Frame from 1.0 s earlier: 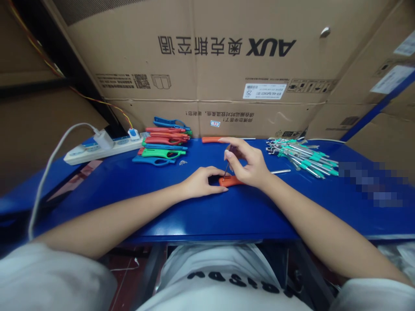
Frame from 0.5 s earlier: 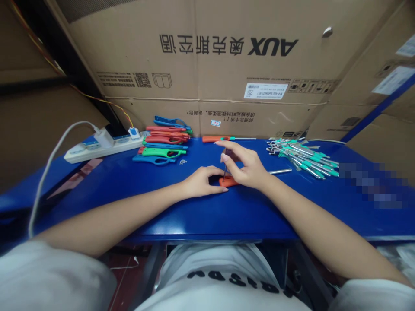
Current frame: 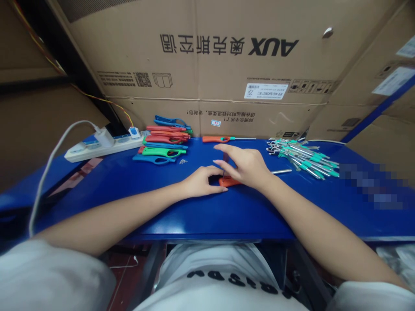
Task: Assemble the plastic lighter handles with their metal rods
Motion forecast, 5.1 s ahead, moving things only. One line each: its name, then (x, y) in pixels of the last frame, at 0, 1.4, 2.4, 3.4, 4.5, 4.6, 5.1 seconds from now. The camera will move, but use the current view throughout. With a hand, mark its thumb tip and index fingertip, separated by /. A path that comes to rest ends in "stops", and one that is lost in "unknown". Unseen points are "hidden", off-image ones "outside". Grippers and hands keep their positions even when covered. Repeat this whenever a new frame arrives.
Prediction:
right hand: (218, 161)/(213, 149) (223, 157)/(211, 147) (218, 164)/(216, 149) (220, 160)/(215, 154) (225, 156)/(212, 150) (222, 158)/(216, 155) (219, 160)/(216, 158)

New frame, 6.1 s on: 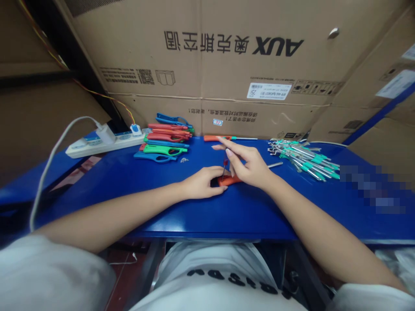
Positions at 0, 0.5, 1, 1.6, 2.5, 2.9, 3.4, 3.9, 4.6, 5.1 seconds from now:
orange lighter with metal rod: (230, 181) (229, 181) (230, 181) (231, 181) (229, 165) (227, 150) (225, 142) stops
small red screwdriver: (225, 165) (222, 165) (223, 168) (223, 169) (266, 136) (270, 147) (268, 150) hidden hidden hidden
blue handle base shell: (172, 120) (172, 120) (172, 120) (172, 120) (172, 120) (172, 120) (172, 120) (180, 121) (213, 120) (239, 171)
blue handle cover shell: (172, 117) (172, 117) (172, 117) (172, 117) (172, 117) (172, 117) (172, 117) (180, 119) (213, 119) (240, 169)
left hand: (225, 188)/(233, 178) (225, 188)/(232, 179) (224, 187)/(230, 182) (224, 187)/(229, 182) (210, 171)/(218, 164) (206, 152)/(213, 148) (210, 146)/(212, 142) (180, 124)/(180, 118) (207, 128)/(206, 126) (235, 178)/(236, 167)
right hand: (227, 153)/(215, 143) (224, 157)/(210, 151) (224, 158)/(210, 154) (221, 160)/(212, 158) (258, 132)/(255, 133) (269, 143)/(267, 144) (267, 154)/(266, 155) (263, 148)/(262, 151) (255, 153)/(249, 149) (259, 156)/(259, 153)

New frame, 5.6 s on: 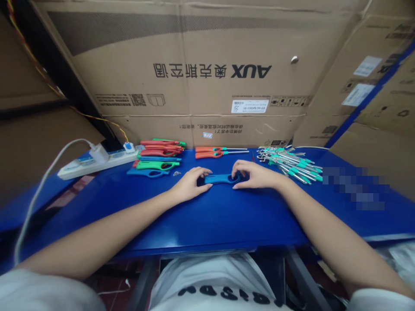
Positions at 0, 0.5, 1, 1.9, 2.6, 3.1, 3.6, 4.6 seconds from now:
blue handle base shell: (220, 181) (221, 180) (221, 179) (231, 190) (231, 187) (228, 186) (221, 182) (220, 182)
blue handle cover shell: (220, 178) (220, 177) (230, 171) (216, 173) stops
metal rod with green tip and wires: hidden hidden hidden hidden (288, 149) (283, 142) (265, 150) (238, 170)
left hand: (212, 185)/(213, 175) (212, 186)/(211, 174) (212, 184)/(211, 175) (216, 195)/(216, 189) (215, 191)/(217, 185) (215, 190)/(214, 185) (207, 188)/(206, 183) (212, 181)/(214, 167)
right hand: (234, 185)/(234, 178) (234, 185)/(238, 180) (238, 173)/(240, 177) (288, 156)/(286, 153) (287, 153)/(287, 151) (282, 146)/(283, 144) (259, 153)/(263, 152) (237, 173)/(236, 172)

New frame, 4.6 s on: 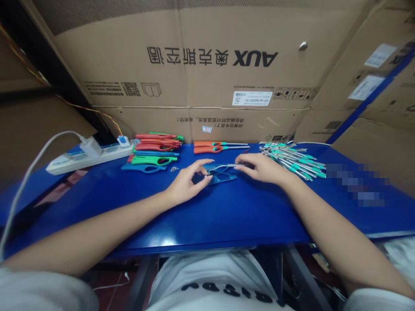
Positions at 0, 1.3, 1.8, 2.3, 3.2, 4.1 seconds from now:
metal rod with green tip and wires: (239, 166) (241, 177) (240, 178) (238, 179) stops
left hand: (211, 177)/(214, 162) (212, 180)/(216, 178) (212, 179)/(215, 178) (210, 178)/(212, 178) (211, 188)/(212, 179) (213, 187)/(216, 179)
right hand: (237, 169)/(236, 168) (242, 176)/(243, 177) (241, 177)/(243, 180) (239, 178)/(241, 180) (241, 181)/(236, 179) (232, 184)/(232, 182)

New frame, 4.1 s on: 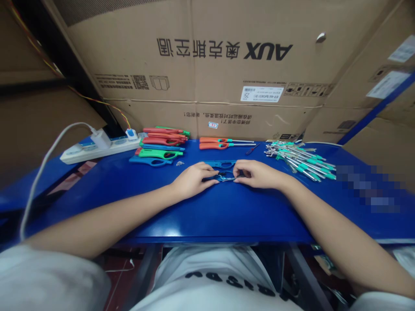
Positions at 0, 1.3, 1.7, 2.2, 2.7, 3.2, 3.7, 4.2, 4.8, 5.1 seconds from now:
left hand: (218, 182)/(221, 175) (220, 186)/(225, 178) (220, 186)/(225, 178) (219, 186)/(224, 179) (220, 187)/(223, 180) (219, 187)/(224, 181) stops
right hand: (236, 181)/(236, 178) (230, 179)/(230, 180) (232, 178)/(233, 181) (231, 179)/(232, 182) (230, 179)/(234, 182) (235, 183)/(236, 183) (237, 185)/(237, 185) (233, 184)/(233, 183) (231, 180)/(228, 179) (231, 181)/(228, 180)

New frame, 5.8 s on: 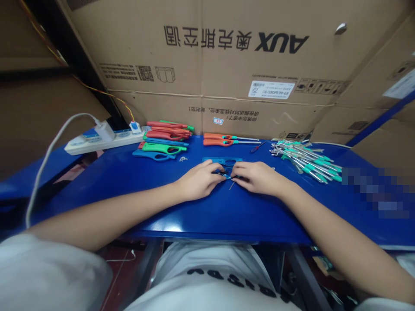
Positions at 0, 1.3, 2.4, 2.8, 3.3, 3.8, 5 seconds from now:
metal rod with green tip and wires: (244, 176) (245, 176) (247, 176) (247, 177) (251, 173) (259, 177) (259, 179)
right hand: (235, 179)/(232, 180) (235, 179)/(231, 179) (236, 180)/(230, 180) (236, 181)/(230, 180) (242, 168)/(238, 168) (286, 159)/(279, 155) (253, 162)/(245, 156)

